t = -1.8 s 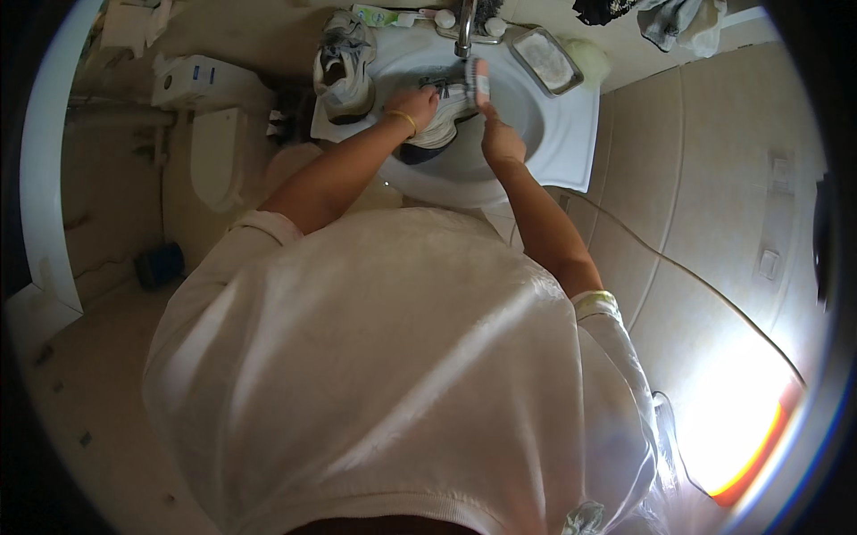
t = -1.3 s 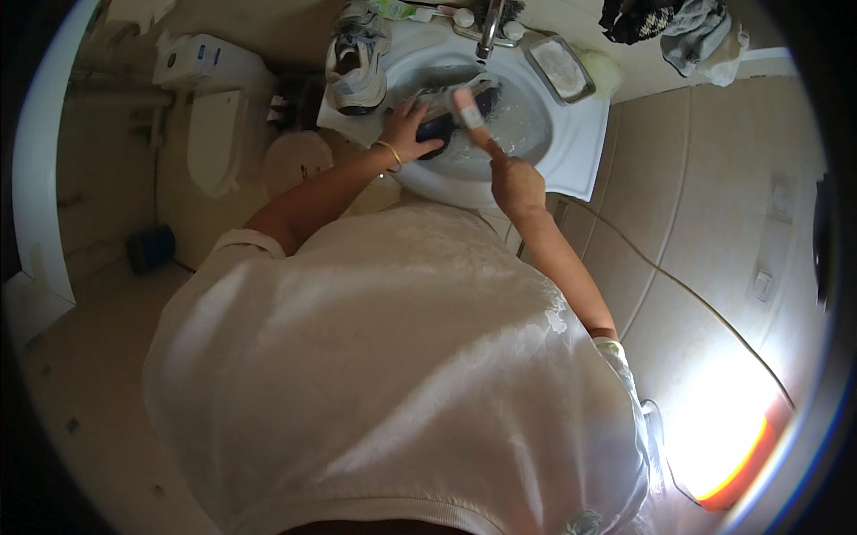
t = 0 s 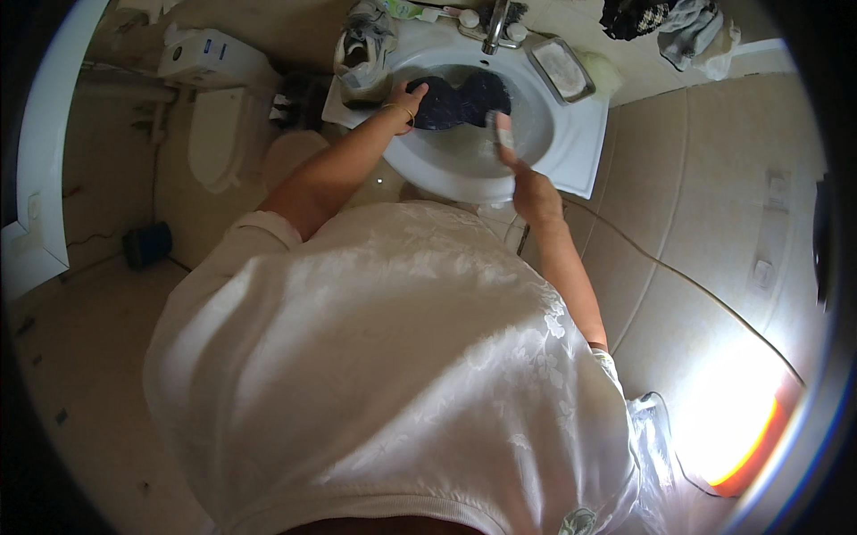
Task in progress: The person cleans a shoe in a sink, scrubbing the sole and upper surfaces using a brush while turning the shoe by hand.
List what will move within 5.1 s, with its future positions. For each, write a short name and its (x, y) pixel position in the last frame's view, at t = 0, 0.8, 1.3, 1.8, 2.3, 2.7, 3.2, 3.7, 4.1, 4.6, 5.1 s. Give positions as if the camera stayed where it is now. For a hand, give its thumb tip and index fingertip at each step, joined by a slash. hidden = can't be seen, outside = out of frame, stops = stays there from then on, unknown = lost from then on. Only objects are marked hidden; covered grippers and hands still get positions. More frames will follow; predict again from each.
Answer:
white and grey sneaker with dark sole: (459, 102) (460, 107) (457, 105) (461, 103) (464, 96) (473, 93) (469, 93) (468, 118) (468, 122) (475, 123) (468, 122)
pink scrub brush: (505, 142) (519, 124) (483, 123) (519, 137) (457, 106) (465, 92) (511, 142) (534, 131) (495, 119) (529, 113) (516, 115)
left hand: (427, 84)/(412, 86) (429, 88)/(411, 89) (430, 87)/(414, 90) (416, 92)/(413, 92) (405, 95)/(403, 92) (420, 96)/(409, 89) (433, 111)/(432, 63) (444, 101)/(419, 100) (442, 110)/(418, 109) (452, 115)/(426, 114) (444, 120)/(428, 103)
right hand: (521, 178)/(509, 155) (520, 146)/(515, 131) (492, 158)/(492, 136) (531, 162)/(525, 144) (474, 139)/(473, 127) (486, 122)/(483, 109) (533, 156)/(526, 151) (569, 160)/(560, 146) (512, 151)/(510, 130) (537, 134)/(532, 124) (528, 139)/(524, 131)

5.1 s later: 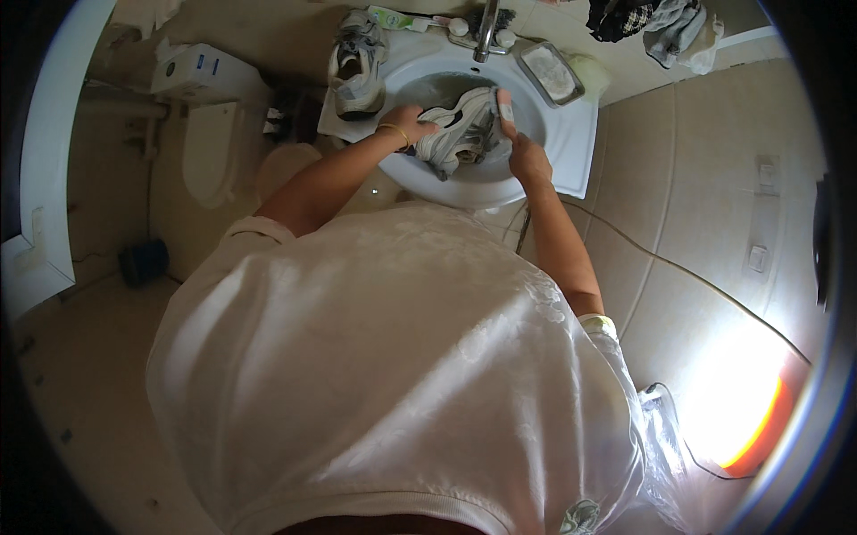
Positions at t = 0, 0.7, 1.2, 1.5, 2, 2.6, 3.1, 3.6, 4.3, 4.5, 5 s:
pink scrub brush: (506, 119) (469, 131) (462, 137) (459, 141) (484, 117) (486, 107) (497, 98) (476, 116) (483, 113) (501, 126) (471, 158)
left hand: (436, 127)/(419, 111) (434, 152)/(422, 113) (433, 154)/(420, 118) (430, 151)/(419, 117) (433, 154)/(421, 119) stops
right hand: (519, 142)/(515, 134) (491, 167)/(488, 150) (487, 172)/(482, 151) (486, 173)/(482, 162) (496, 143)/(494, 138) (495, 131)/(490, 123) (507, 123)/(501, 112) (498, 152)/(488, 131) (499, 139)/(493, 130) (516, 148)/(510, 145) (504, 193)/(493, 176)

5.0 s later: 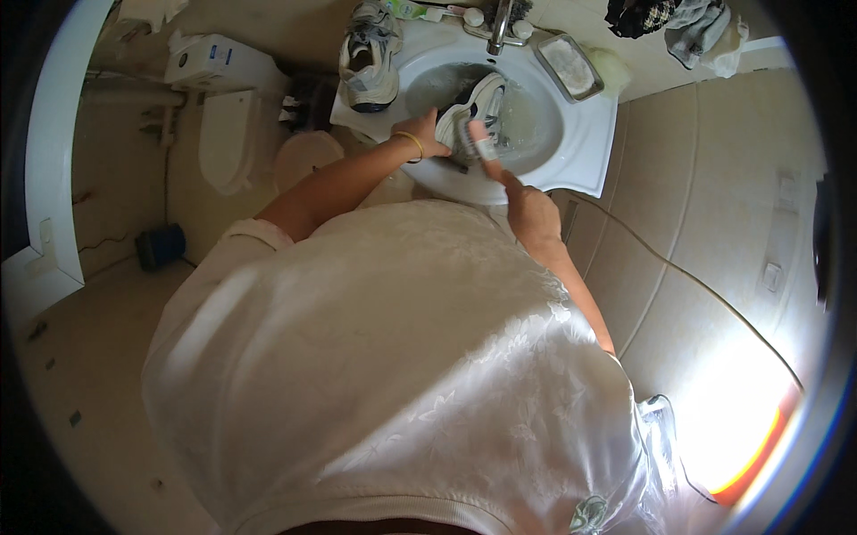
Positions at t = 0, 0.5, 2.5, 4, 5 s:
white and grey sneaker with dark sole: (470, 116) (469, 121) (478, 106) (459, 73) (468, 87)
pink scrub brush: (486, 152) (521, 141) (535, 122) (509, 129) (527, 126)
left hand: (447, 153)/(430, 113) (440, 152)/(434, 104) (464, 109)/(448, 89) (421, 53)/(436, 69) (462, 97)/(427, 81)
right hand: (518, 190)/(509, 172) (537, 162)/(531, 153) (534, 144)/(528, 137) (526, 157)/(521, 137) (525, 147)/(524, 138)

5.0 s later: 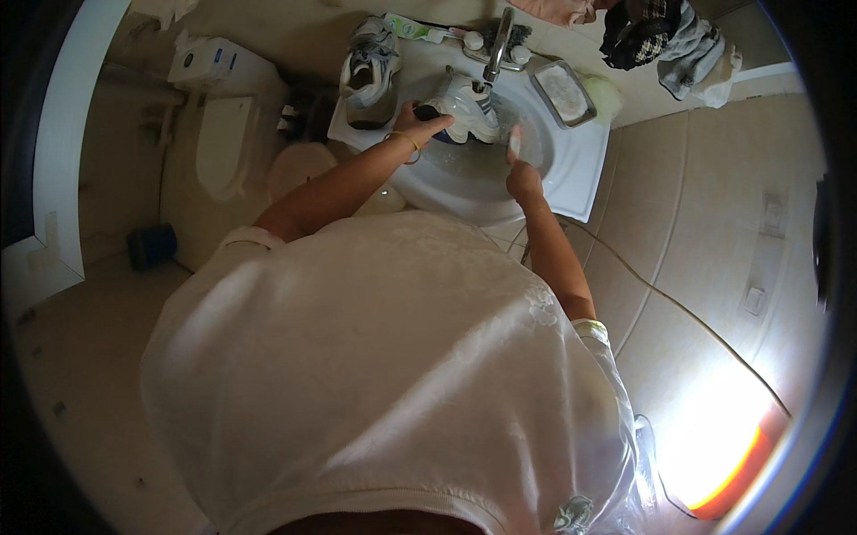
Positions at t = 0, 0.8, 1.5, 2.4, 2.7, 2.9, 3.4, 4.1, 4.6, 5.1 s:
white and grey sneaker with dark sole: (458, 110) (485, 127) (462, 129) (459, 135) (480, 127) (467, 128) (475, 126) (475, 130) (478, 130) (473, 124)
pink scrub brush: (514, 147) (474, 135) (518, 165) (503, 154) (507, 151) (497, 159) (513, 166) (524, 141) (530, 152) (569, 129)
left hand: (451, 120)/(418, 102) (458, 159)/(450, 101) (446, 153)/(440, 101) (460, 86)/(450, 98) (468, 91)/(465, 108) (462, 92)/(465, 112) (483, 116)/(468, 113) (471, 105)/(476, 115) (471, 101)/(478, 108) (461, 99)/(464, 103)
right hand: (512, 168)/(511, 159) (499, 182)/(491, 154) (529, 186)/(517, 164) (494, 163)/(493, 165) (495, 155)/(492, 155) (498, 167)/(491, 173) (511, 185)/(506, 181) (525, 182)/(531, 157) (536, 196)/(538, 171) (576, 172)/(575, 153)

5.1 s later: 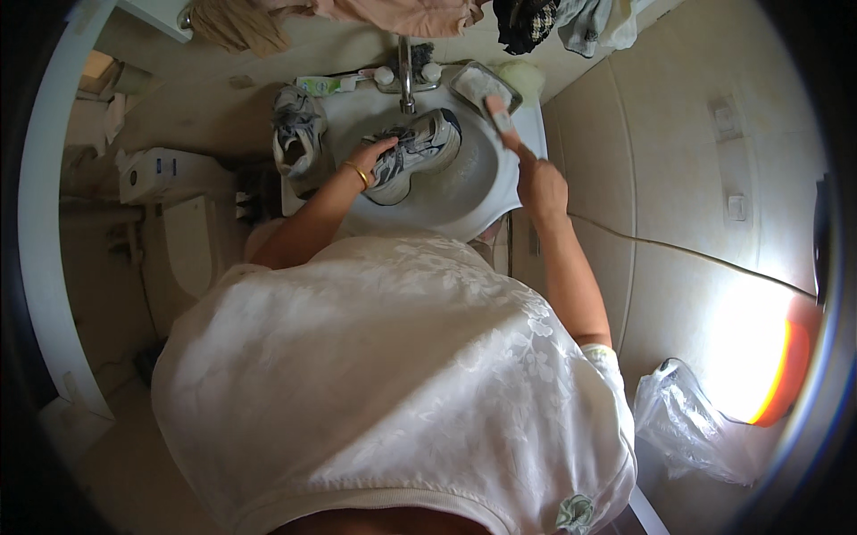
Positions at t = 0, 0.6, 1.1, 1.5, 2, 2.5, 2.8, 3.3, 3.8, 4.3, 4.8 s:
white and grey sneaker with dark sole: (414, 154) (409, 151) (450, 161) (479, 170) (505, 178) (510, 181) (513, 178) (508, 174) (512, 174) (510, 179) (504, 147)
pink scrub brush: (505, 127) (489, 91) (515, 109) (554, 165) (547, 200) (534, 191) (553, 171) (531, 185) (532, 188) (551, 174) (589, 191)
left hand: (394, 135)/(399, 137) (388, 131)/(392, 141) (448, 135)/(454, 140) (486, 141)/(490, 145) (512, 156)/(520, 159) (512, 148)/(526, 154) (510, 158)/(515, 166) (507, 159)/(513, 165) (509, 159)/(511, 165) (512, 153)/(515, 160) (471, 125)/(499, 127)
right hand: (525, 166)/(518, 147) (516, 103)/(511, 103) (540, 129)/(534, 130) (572, 194)/(556, 178) (536, 244)/(543, 228) (547, 230)/(544, 219) (556, 210)/(556, 204) (549, 223)/(545, 207) (543, 227)/(540, 206) (544, 217)/(547, 198) (571, 244)/(579, 223)

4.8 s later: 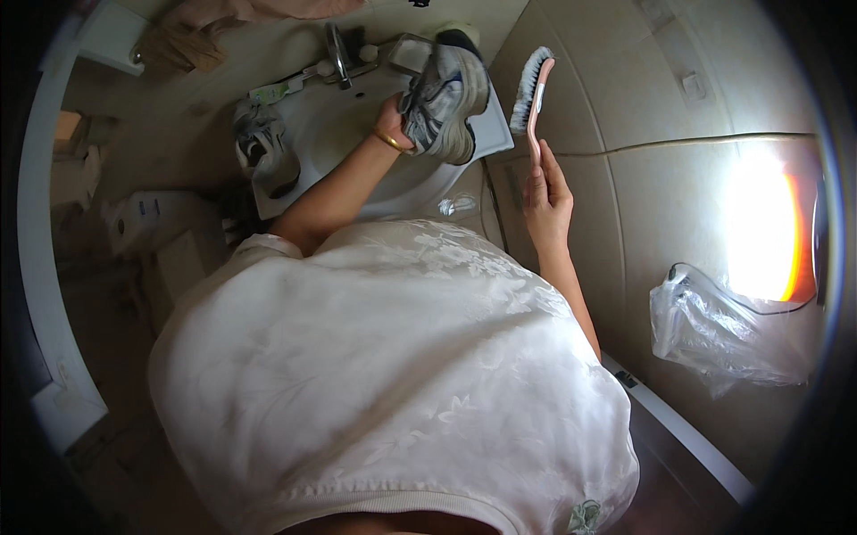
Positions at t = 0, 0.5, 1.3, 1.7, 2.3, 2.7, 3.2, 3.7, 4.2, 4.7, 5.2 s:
white and grey sneaker with dark sole: (446, 98) (425, 81) (471, 127) (464, 126) (467, 127) (465, 120) (466, 125) (463, 118) (454, 127) (451, 135) (448, 130)
pink scrub brush: (534, 110) (528, 116) (497, 134) (486, 134) (482, 141) (471, 130) (473, 129) (503, 127) (486, 84) (431, 56) (421, 56)
left hand: (409, 86)/(435, 81) (382, 74)/(411, 56) (470, 94)/(481, 99) (460, 93)/(474, 98) (458, 88)/(475, 95) (452, 80)/(479, 90) (468, 101)/(482, 104) (472, 129)/(471, 136) (461, 145)/(463, 145) (468, 164)/(460, 163) (466, 155)/(458, 155)
right hand: (532, 166)/(535, 145) (536, 174)/(536, 152) (501, 167)/(500, 152) (491, 170)/(490, 158) (487, 171)/(489, 157) (489, 173)/(485, 150) (497, 170)/(492, 148) (512, 171)/(511, 150) (510, 111)/(510, 108) (452, 65)/(454, 61) (442, 57)/(448, 53)

